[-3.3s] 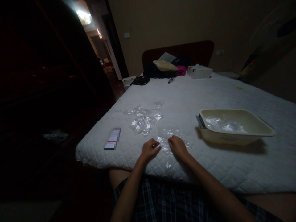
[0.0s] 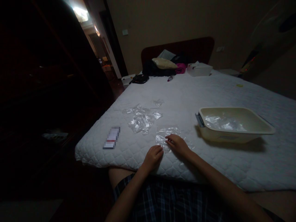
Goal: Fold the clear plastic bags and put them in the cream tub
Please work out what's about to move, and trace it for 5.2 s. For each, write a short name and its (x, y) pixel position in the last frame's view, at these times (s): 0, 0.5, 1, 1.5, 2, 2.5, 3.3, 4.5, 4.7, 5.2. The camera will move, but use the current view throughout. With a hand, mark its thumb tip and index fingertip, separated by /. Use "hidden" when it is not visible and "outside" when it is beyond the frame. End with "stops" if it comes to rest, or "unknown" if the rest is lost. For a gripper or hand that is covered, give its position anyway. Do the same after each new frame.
clear plastic bag: (167, 139) (167, 140) (169, 141) (173, 141) (172, 139) (170, 138) (170, 137) (170, 135) stops
left hand: (162, 155)/(165, 152) (162, 154)/(165, 153) (162, 155)/(165, 152) (165, 157)/(168, 153) (169, 156)/(172, 152) (169, 156)/(173, 152) (169, 156)/(172, 153) (166, 147)/(167, 145) (165, 146)/(167, 143) (166, 142)/(168, 141)
right hand: (167, 141)/(165, 139) (166, 141)/(167, 141) (174, 141)/(173, 141) (186, 157)/(182, 155) (183, 156)/(179, 154) (180, 148)/(178, 147) (172, 140)/(171, 139) (172, 144)/(172, 145) (171, 145)/(172, 146) (175, 144)/(175, 143)

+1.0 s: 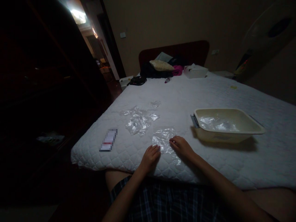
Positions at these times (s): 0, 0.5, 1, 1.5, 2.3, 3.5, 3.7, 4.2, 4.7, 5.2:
clear plastic bag: (165, 142) (170, 142) (168, 141) (167, 139) (166, 138) (166, 137) (167, 136) (167, 136) (167, 138) (166, 138)
left hand: (158, 156)/(162, 153) (161, 158)/(165, 154) (166, 157)/(169, 153) (166, 157)/(169, 153) (166, 157)/(168, 155) (163, 149)/(164, 146) (162, 147)/(164, 145) (163, 143)/(164, 142) (186, 151)/(186, 151) (187, 148)/(187, 149)
right hand: (171, 142)/(170, 143) (182, 157)/(178, 156) (179, 157)/(175, 155) (176, 149)/(174, 148) (168, 142)/(167, 141) (168, 145)/(169, 147) (168, 146)/(169, 147) (172, 145)/(171, 144) (194, 137)/(191, 137) (193, 137)/(190, 137)

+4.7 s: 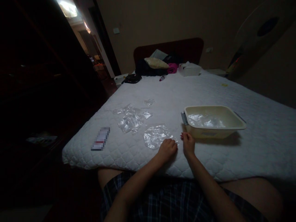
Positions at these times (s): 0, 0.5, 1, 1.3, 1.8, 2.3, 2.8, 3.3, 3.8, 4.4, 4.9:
left hand: (176, 147)/(176, 147) (177, 145)/(177, 146) (160, 135)/(161, 135) (158, 135)/(159, 135) (157, 137)/(158, 136) (153, 136)/(157, 134) (144, 131)/(144, 131) (148, 129)/(147, 129) (149, 131)/(148, 129) stops
right hand: (184, 134)/(182, 134) (183, 134)/(180, 134) (175, 138)/(173, 137) (168, 143)/(166, 138) (168, 143)/(166, 141) (169, 141)/(167, 138) (171, 130)/(170, 129) (167, 128)/(167, 129) (167, 129)/(167, 128) (169, 131)/(168, 130) (170, 132)/(167, 133)

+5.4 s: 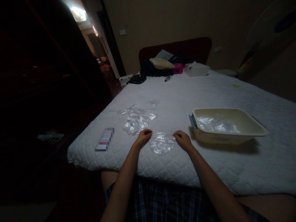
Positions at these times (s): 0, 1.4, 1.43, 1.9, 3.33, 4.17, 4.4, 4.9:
clear plastic bag: (163, 142) (162, 143) (162, 143) (162, 144) (161, 145) (162, 146) (162, 147) (163, 150)
left hand: (153, 135)/(152, 132) (151, 139)/(151, 139) (151, 138)/(151, 139) (151, 141)/(151, 139) (151, 140)/(150, 139) (151, 142)/(151, 141) (150, 144)/(151, 143) (150, 158)/(154, 156)
right hand: (176, 135)/(173, 136) (173, 140)/(175, 140) (173, 140)/(174, 140) (174, 142)/(174, 139) (173, 143)/(173, 139) (175, 142)/(173, 141) (176, 144)/(173, 142) (178, 149)/(174, 147)

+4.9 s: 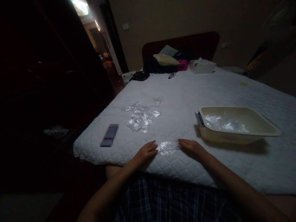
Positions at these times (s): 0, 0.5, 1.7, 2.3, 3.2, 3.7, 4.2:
left hand: (155, 155)/(158, 153) (161, 155)/(164, 154) (167, 157)/(169, 147) (162, 160)/(164, 148) (159, 167)/(165, 159) (163, 151)/(166, 147) (164, 148)/(165, 147)
right hand: (183, 147)/(178, 144) (184, 148)/(178, 143) (170, 157)/(169, 143) (178, 152)/(176, 141) (175, 154)/(169, 151) (177, 150)/(173, 150) (175, 148)/(173, 147)

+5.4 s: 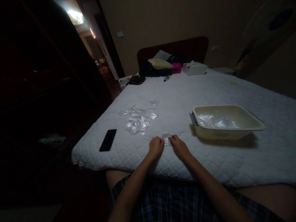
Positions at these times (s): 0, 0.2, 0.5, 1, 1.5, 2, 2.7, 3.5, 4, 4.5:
clear plastic bag: (167, 139) (167, 139) (168, 139) (169, 140) (172, 142) (173, 142) (173, 142) (207, 118) (204, 121) (200, 121)
left hand: (164, 139)/(162, 143) (161, 138)/(161, 141) (163, 144)/(167, 139) (164, 144)/(166, 141) (169, 139)/(167, 141) stops
right hand: (172, 142)/(168, 139) (172, 142)/(169, 139) (173, 141)/(169, 139) (175, 139)/(172, 137) (180, 137)/(175, 136) (176, 139)/(176, 139) (175, 139)/(176, 140) (209, 115)/(213, 108) (208, 118)/(204, 115) (203, 126)/(199, 122)

